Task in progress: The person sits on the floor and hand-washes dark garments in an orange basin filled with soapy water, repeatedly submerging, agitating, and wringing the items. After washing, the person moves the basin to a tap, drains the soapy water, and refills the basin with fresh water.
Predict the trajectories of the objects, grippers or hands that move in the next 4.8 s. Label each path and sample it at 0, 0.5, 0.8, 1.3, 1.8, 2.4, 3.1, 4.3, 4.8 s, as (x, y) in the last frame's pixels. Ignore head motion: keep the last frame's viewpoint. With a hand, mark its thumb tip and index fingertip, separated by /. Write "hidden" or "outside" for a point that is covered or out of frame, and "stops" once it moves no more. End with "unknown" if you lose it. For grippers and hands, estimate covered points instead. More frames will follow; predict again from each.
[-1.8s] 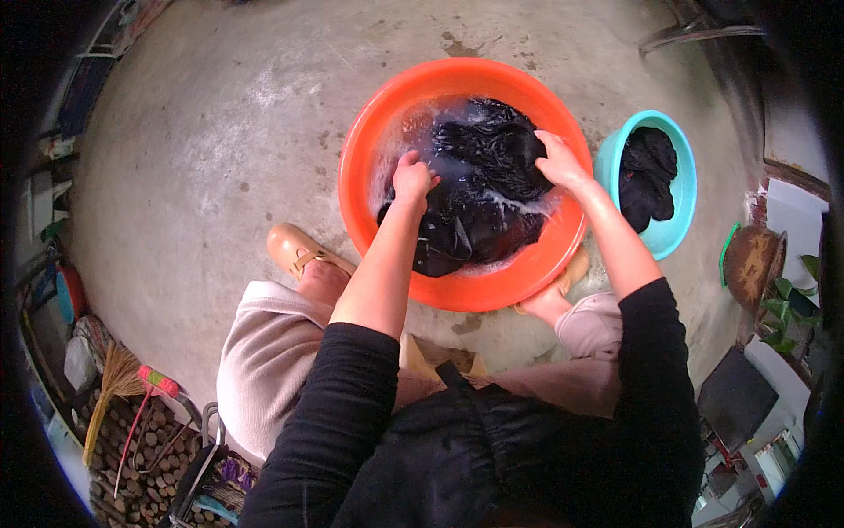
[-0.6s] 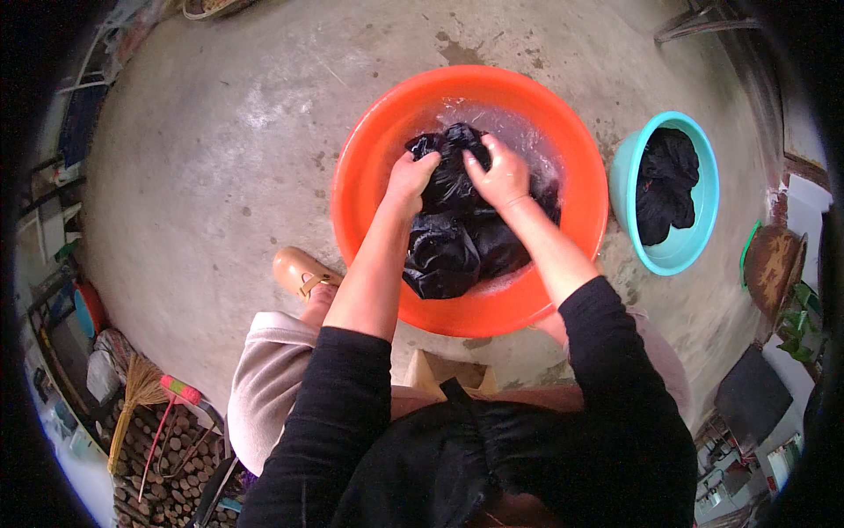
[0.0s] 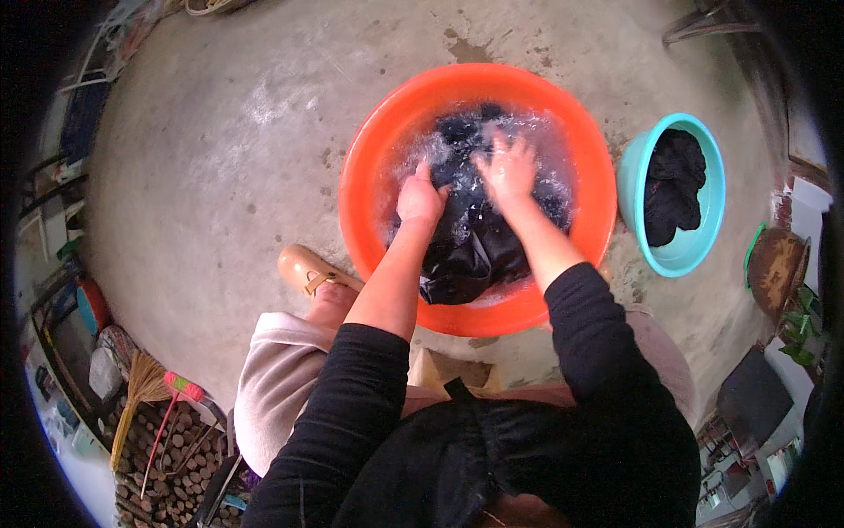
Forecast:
black knit garment: (463, 152) (455, 152) (454, 158) (459, 155) (438, 165) (467, 152) (429, 164) (444, 156) (464, 153)
left hand: (447, 193)/(424, 162) (439, 122)/(462, 137) (441, 138)/(453, 141) (455, 178)/(411, 148) (423, 125)/(449, 134) (429, 148)/(419, 146) (420, 121)/(446, 128) (416, 126)/(453, 137) (436, 137)/(443, 127)
right hand: (473, 164)/(488, 130) (451, 172)/(465, 149) (441, 186)/(452, 164) (467, 174)/(478, 139) (428, 191)/(435, 162) (483, 140)/(497, 117) (422, 191)/(433, 155) (439, 177)/(456, 145) (491, 157)/(497, 126)

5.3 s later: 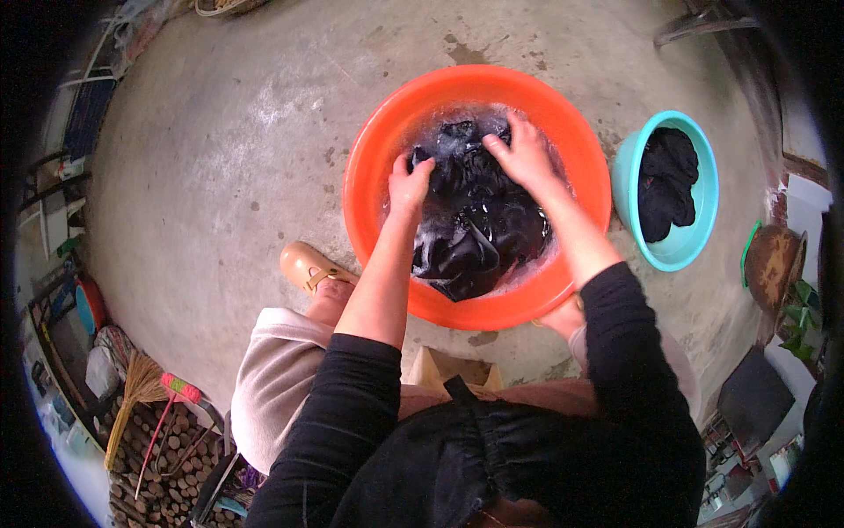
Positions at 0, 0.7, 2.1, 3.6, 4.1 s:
black knit garment: (462, 161) (448, 165) (442, 159) (586, 158) (580, 182)
left hand: (429, 165)/(415, 152) (434, 148)/(425, 149) (417, 151)/(441, 147) (484, 139)/(471, 113) (595, 210)/(578, 85)
right hand: (488, 143)/(510, 114) (468, 158)/(475, 126) (477, 180)/(483, 170) (777, 194)/(762, 168) (657, 160)/(669, 97)

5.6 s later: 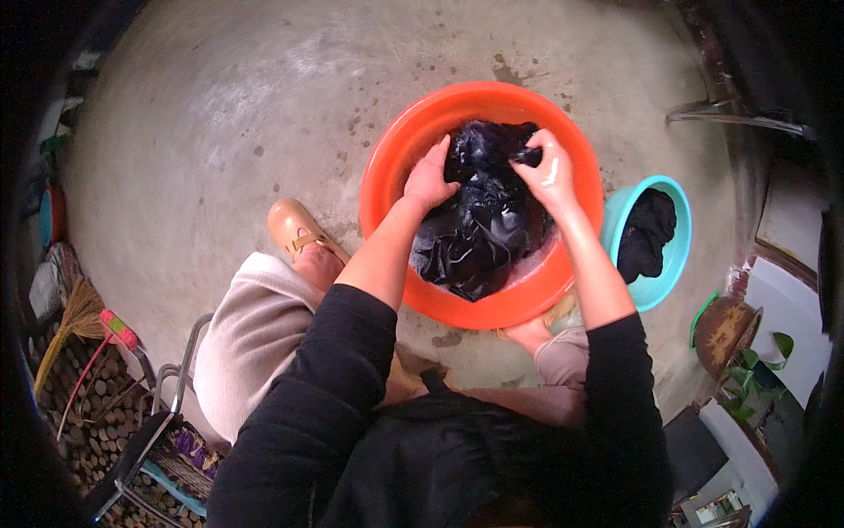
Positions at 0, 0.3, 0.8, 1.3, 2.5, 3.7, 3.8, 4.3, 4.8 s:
black knit garment: (485, 156) (543, 142) (537, 152) (545, 221) (541, 222) (643, 243) stops
glossy black garment: (475, 248) (475, 248) (475, 248) (475, 248) (475, 248) (468, 239) (472, 231) (517, 217) (475, 220)
left hand: (457, 188)/(446, 138) (490, 199)/(451, 127) (491, 108)/(520, 107) (547, 218)/(552, 210) (529, 217)/(528, 217) (441, 180)/(437, 193) (445, 169)/(455, 187) (496, 180)/(498, 180) (460, 238)/(449, 202)
right hand: (517, 162)/(533, 149) (601, 177)/(630, 168) (616, 248)/(619, 221) (567, 208)/(538, 181) (587, 242)/(585, 218) (487, 195)/(521, 174) (490, 184)/(501, 178) (549, 230)/(542, 215) (477, 239)/(486, 195)

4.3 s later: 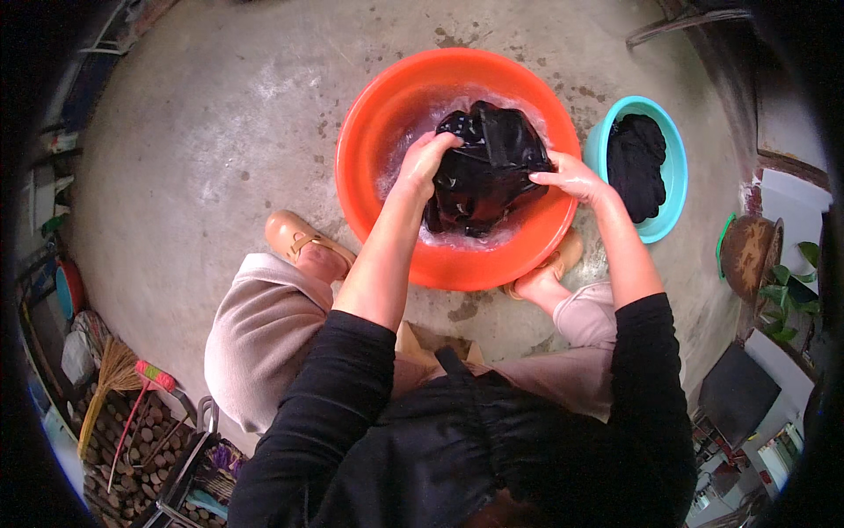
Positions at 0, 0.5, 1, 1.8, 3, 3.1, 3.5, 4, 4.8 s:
glossy black garment: (485, 166) (454, 184) (449, 189) (450, 162) (456, 164) (466, 168) (458, 183) (450, 160) (452, 152)
left hand: (460, 140)/(464, 140) (448, 207)/(427, 175) (419, 154)/(405, 158) (486, 197)/(475, 171) (496, 186)/(494, 162) (490, 189)/(483, 172) (448, 204)/(428, 163) (438, 129)/(425, 116) (430, 194)/(415, 154)
right hand: (530, 176)/(522, 165) (467, 206)/(463, 160) (450, 150)/(457, 137) (482, 160)/(489, 124) (496, 121)/(499, 107) (469, 168)/(475, 132) (469, 202)/(459, 162) (470, 112)/(471, 118) (453, 205)/(471, 168)

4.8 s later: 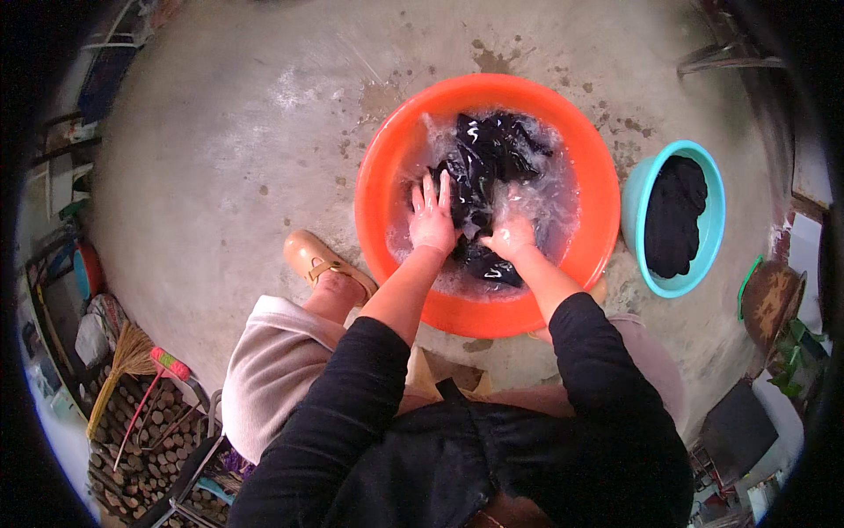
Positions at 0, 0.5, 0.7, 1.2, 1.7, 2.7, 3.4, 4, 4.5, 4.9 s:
glossy black garment: (483, 185) (489, 175) (497, 193) (526, 194) (501, 212) (488, 210) (486, 215) (492, 219) (501, 212) (500, 218)
left hand: (456, 224)/(443, 180) (462, 178)/(445, 152) (483, 175)/(470, 147) (625, 251)/(603, 158) (454, 230)/(463, 200) (463, 170)/(468, 138) (484, 248)/(478, 186) (480, 194)/(458, 165) (430, 154)/(427, 141) (481, 158)/(498, 142)
right hand: (479, 236)/(501, 197) (526, 166)/(532, 160) (547, 189)/(552, 179) (547, 195)/(563, 136) (567, 212)/(553, 191) (498, 152)/(507, 139) (498, 233)/(503, 184) (527, 186)/(547, 152) (559, 198)/(565, 190) (584, 206)/(604, 168)

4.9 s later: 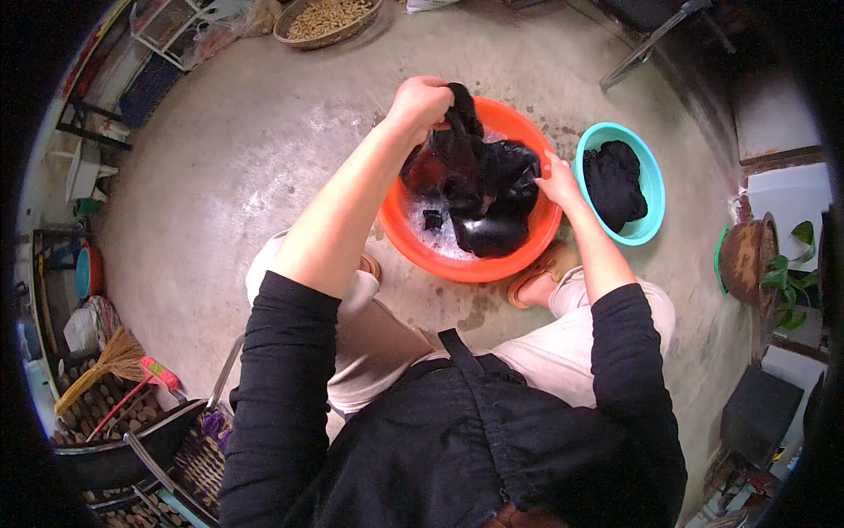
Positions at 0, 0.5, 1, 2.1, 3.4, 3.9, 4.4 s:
glossy black garment: (472, 174) (463, 179) (476, 169) (638, 73) (493, 132) (483, 188) (478, 232)
left hand: (451, 99)/(458, 96) (448, 100)/(460, 88) (515, 117)/(521, 100) (488, 104)/(488, 102) (489, 123)/(481, 73) (465, 188)/(463, 175) (469, 207)/(462, 177)
right hand: (536, 180)/(545, 150) (513, 183)/(510, 175) (485, 126)/(498, 100) unknown

